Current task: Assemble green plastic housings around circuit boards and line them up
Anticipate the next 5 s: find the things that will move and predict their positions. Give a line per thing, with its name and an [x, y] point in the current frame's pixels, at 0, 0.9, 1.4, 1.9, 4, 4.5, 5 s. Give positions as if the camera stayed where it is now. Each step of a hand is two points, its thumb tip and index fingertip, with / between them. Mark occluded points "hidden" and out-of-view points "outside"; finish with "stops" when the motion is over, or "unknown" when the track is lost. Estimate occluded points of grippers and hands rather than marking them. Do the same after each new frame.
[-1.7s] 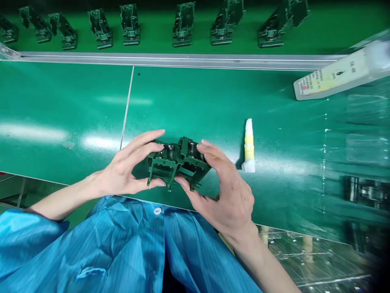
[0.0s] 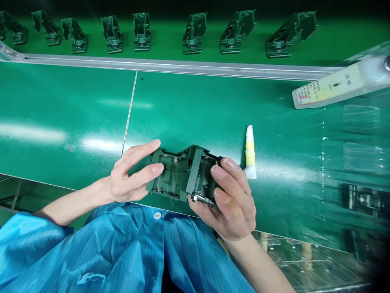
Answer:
green plastic housing: [167, 174] [165, 161] [152, 160] [154, 148] outside outside outside
green plastic housing: [203, 175] [194, 162] [229, 157] [221, 170] outside stops
left hand: [156, 177]/[166, 166] [166, 176]/[167, 146] [151, 176]/[155, 136] [151, 142]/[176, 148] unknown
right hand: [194, 185]/[192, 191] [182, 170]/[191, 169] [224, 174]/[236, 143] [231, 155]/[196, 156] outside outside outside

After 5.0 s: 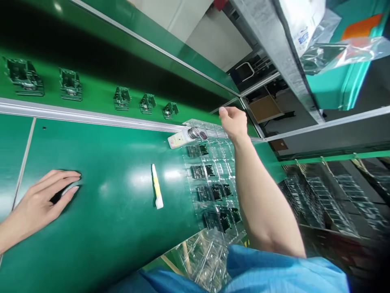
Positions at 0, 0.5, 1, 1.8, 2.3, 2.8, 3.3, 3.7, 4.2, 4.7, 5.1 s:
green plastic housing: [147, 103] [147, 103] [152, 110] [68, 237] [53, 261] [68, 222] [76, 219] [74, 224] [75, 223] [72, 223] [75, 231]
green plastic housing: [170, 110] [170, 110] [168, 106] [105, 196] [103, 208] [110, 215] [105, 214] [105, 214] [106, 215] [105, 220] [102, 231]
left hand: [76, 188]/[81, 181] [80, 184]/[87, 180] [83, 177]/[90, 178] [51, 233]/[60, 201] [52, 267]/[60, 216] [67, 247]/[62, 207] [73, 216]/[83, 204] [76, 216]/[82, 213] [73, 228]/[78, 195] [67, 247]/[73, 202] [71, 259]/[77, 213]
right hand: [214, 108]/[211, 107] [156, 91]/[161, 96] [159, 98]/[163, 94] [100, 221]/[108, 188] [97, 240]/[109, 203] [112, 238]/[116, 208] [106, 234]/[117, 204] [106, 234]/[117, 204] [106, 235]/[118, 205] [99, 236]/[115, 205] [93, 250]/[111, 212]

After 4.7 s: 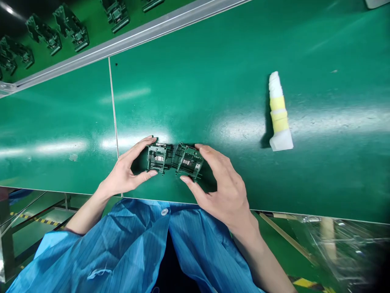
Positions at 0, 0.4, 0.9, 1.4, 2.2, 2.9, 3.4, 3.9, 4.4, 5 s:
green plastic housing: [159, 158] [161, 164] [154, 178] [161, 178] [157, 188] [159, 177] [160, 179] [146, 162] [145, 170] [156, 190]
green plastic housing: [189, 161] [184, 169] [179, 196] [191, 180] [191, 184] [187, 183] [188, 184] [181, 165] stops
yellow and white cleaning swab: [278, 113] [278, 113] [278, 113] [278, 113] [278, 113] [278, 113] [278, 113] [278, 113] [294, 131] [232, 196]
left hand: [156, 172]/[154, 138] [160, 182]/[157, 145] [155, 201]/[160, 152] [160, 199]/[154, 152] [171, 213]/[166, 163] [158, 195]/[152, 153] [160, 197]/[156, 156] [148, 177]/[140, 148] [150, 186]/[134, 153] [161, 215]/[143, 166]
right hand: [183, 174]/[198, 142] [178, 182]/[191, 146] [168, 207]/[179, 168] [181, 194]/[202, 153] [185, 200]/[196, 159] [178, 196]/[196, 161] [179, 196]/[195, 160] [219, 168]/[252, 128] [300, 137]/[302, 136] [253, 194]/[261, 185]

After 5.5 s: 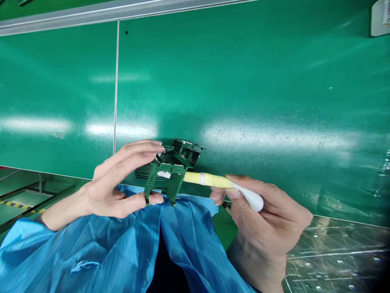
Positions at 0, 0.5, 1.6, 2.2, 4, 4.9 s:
green plastic housing: [163, 179] [168, 187] [164, 174] [165, 183] [135, 131] [138, 134]
yellow and white cleaning swab: [213, 181] [196, 181] [205, 182] [207, 185] hidden [224, 177]
left hand: [160, 203]/[158, 153] [164, 224]/[159, 158] [165, 202]/[163, 148] [164, 212]/[159, 156] [136, 155]/[122, 112] [179, 170]/[192, 145]
right hand: [223, 184]/[236, 174] [209, 185]/[215, 175] [218, 191]/[233, 179] [220, 190]/[233, 180] unknown

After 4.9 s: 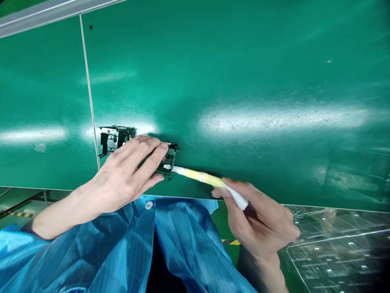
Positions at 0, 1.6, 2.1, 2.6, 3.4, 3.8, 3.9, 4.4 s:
yellow and white cleaning swab: [206, 178] hidden hidden hidden hidden [327, 185] [259, 190] [202, 175]
left hand: [163, 172]/[170, 146] [161, 169]/[163, 145] [162, 170]/[165, 146] [165, 175]/[172, 152] [166, 176]/[172, 153] [164, 166]/[168, 145] stops

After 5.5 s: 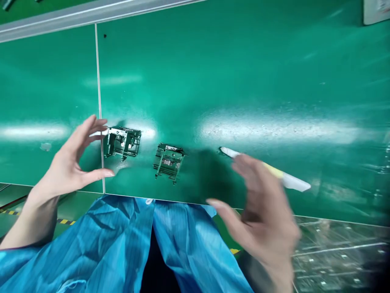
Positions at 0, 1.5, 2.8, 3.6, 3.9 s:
green plastic housing: [123, 142] [145, 178] [114, 131] [110, 157] [110, 157]
green plastic housing: [169, 162] [186, 197] [249, 141] [190, 173] [189, 186]
left hand: [113, 167]/[96, 113] [147, 188]/[144, 152] [63, 112]/[133, 114] [121, 182]/[111, 106] [197, 175]/[210, 161]

